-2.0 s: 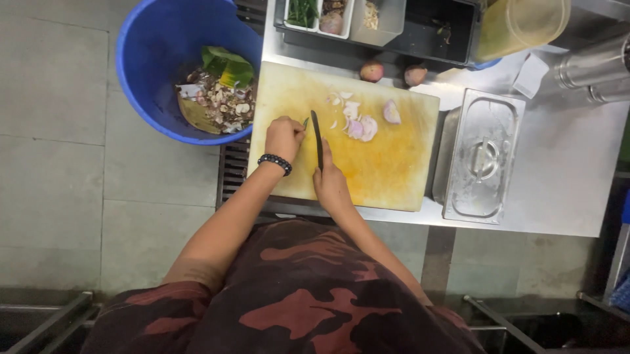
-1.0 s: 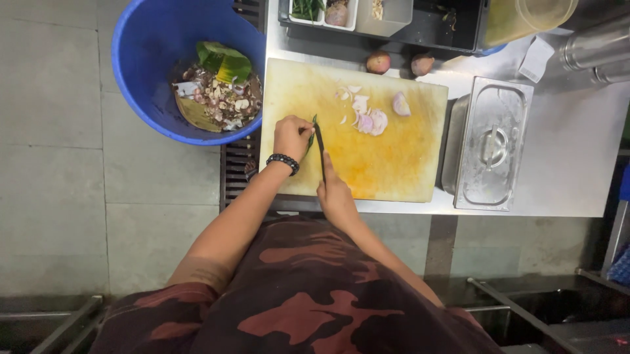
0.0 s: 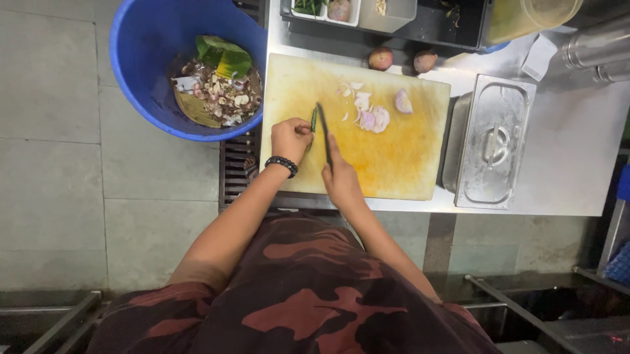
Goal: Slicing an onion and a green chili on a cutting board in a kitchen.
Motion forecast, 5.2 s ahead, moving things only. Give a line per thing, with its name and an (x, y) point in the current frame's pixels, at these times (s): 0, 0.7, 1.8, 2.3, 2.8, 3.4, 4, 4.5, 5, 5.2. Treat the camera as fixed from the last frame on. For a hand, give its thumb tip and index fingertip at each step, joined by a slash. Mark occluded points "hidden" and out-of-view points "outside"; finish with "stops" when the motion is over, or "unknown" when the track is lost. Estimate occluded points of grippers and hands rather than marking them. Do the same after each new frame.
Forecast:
black knife: (327, 140) (324, 139) (326, 155) (330, 153) (324, 149) (323, 142) (324, 144) (324, 140) (329, 153) (326, 150)
right hand: (326, 167)/(334, 132) (323, 166)/(330, 132) (329, 183)/(334, 149) (330, 181)/(338, 149) (322, 176)/(331, 143) (320, 171)/(328, 139) (322, 174)/(330, 141) (323, 168)/(327, 135) (328, 181)/(336, 150) (326, 179)/(333, 147)

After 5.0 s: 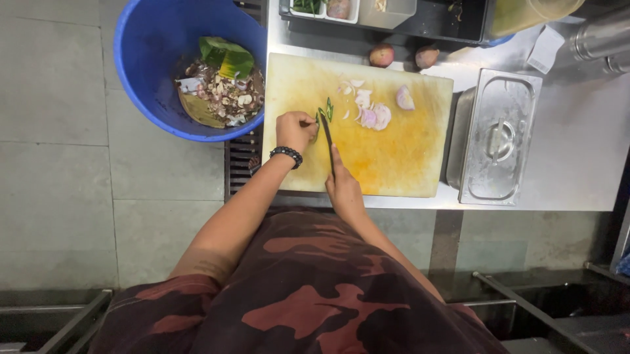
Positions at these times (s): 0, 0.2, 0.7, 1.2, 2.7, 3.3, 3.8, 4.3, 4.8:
black knife: (331, 148) (327, 146) (326, 140) (335, 160) (329, 144) (337, 156) (340, 142) (334, 144) (392, 147)
green chili: (318, 123) (317, 123) (316, 124) (319, 125) (318, 124) (319, 124) (320, 139) (320, 135) hidden
left hand: (314, 126)/(313, 126) (313, 125)/(313, 124) (313, 125)/(313, 124) (317, 127)/(315, 123) (316, 126)/(314, 123) (317, 127)/(314, 120) (315, 149)/(308, 139) (315, 142)/(307, 139) (223, 79)/(221, 61)
right hand: (330, 177)/(337, 145) (328, 175)/(334, 143) (326, 170)/(328, 138) (336, 188)/(342, 158) (330, 176)/(334, 142) (338, 182)/(343, 150) (338, 169)/(346, 136) (334, 170)/(341, 137) (379, 173)/(399, 145)

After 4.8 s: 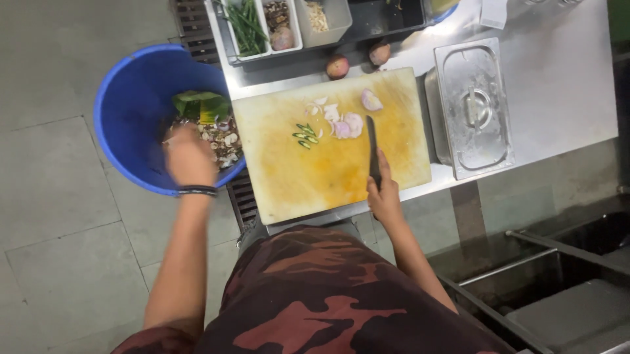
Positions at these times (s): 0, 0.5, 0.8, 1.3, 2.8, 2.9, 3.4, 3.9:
black knife: (374, 152) (412, 159) (424, 167) (383, 176) (377, 189) (364, 168) (362, 168) (374, 193)
peeled red onion piece: (371, 100) (372, 98) (368, 90) (341, 166) (346, 159) stops
left hand: (202, 141)/(195, 126) (364, 106)/(368, 92) (369, 102)/(362, 92) (331, 172)/(315, 161) (346, 164)/(346, 160) stops
right hand: (369, 179)/(380, 149) (404, 184)/(419, 156) (419, 191)/(431, 162) (392, 199)/(386, 167) (385, 205)/(375, 175) (371, 186)/(363, 155) (371, 186)/(361, 155) (382, 211)/(370, 178)

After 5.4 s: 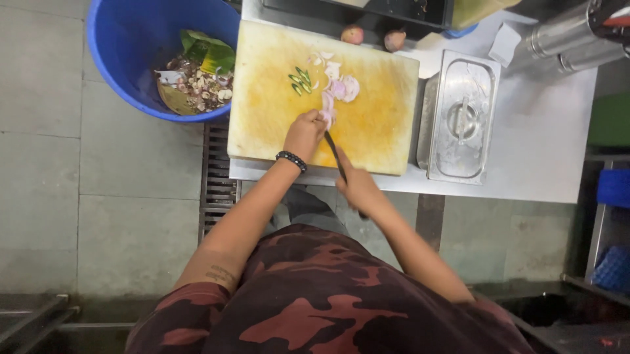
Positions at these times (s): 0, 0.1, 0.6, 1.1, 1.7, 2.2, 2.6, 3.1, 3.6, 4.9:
black knife: (339, 163) (339, 172) (330, 159) (328, 165) (327, 143) (329, 170) (329, 170) (326, 143) stops
peeled red onion piece: (323, 119) (324, 122) (306, 124) (314, 123) (315, 121) (315, 123) stops
left hand: (326, 126)/(324, 127) (328, 128)/(326, 129) (305, 135)/(308, 129) (313, 133)/(312, 131) (312, 133)/(310, 134) (314, 135)/(312, 134) (315, 135)/(310, 135) (314, 138)/(311, 138) (314, 137)/(313, 136) (313, 137)/(315, 131)
right hand: (339, 182)/(339, 146) (340, 189)/(340, 154) (330, 180)/(335, 146) (326, 185)/(334, 151) (324, 161)/(332, 126) (329, 191)/(333, 156) (328, 190)/(330, 156) (323, 161)/(332, 127) stops

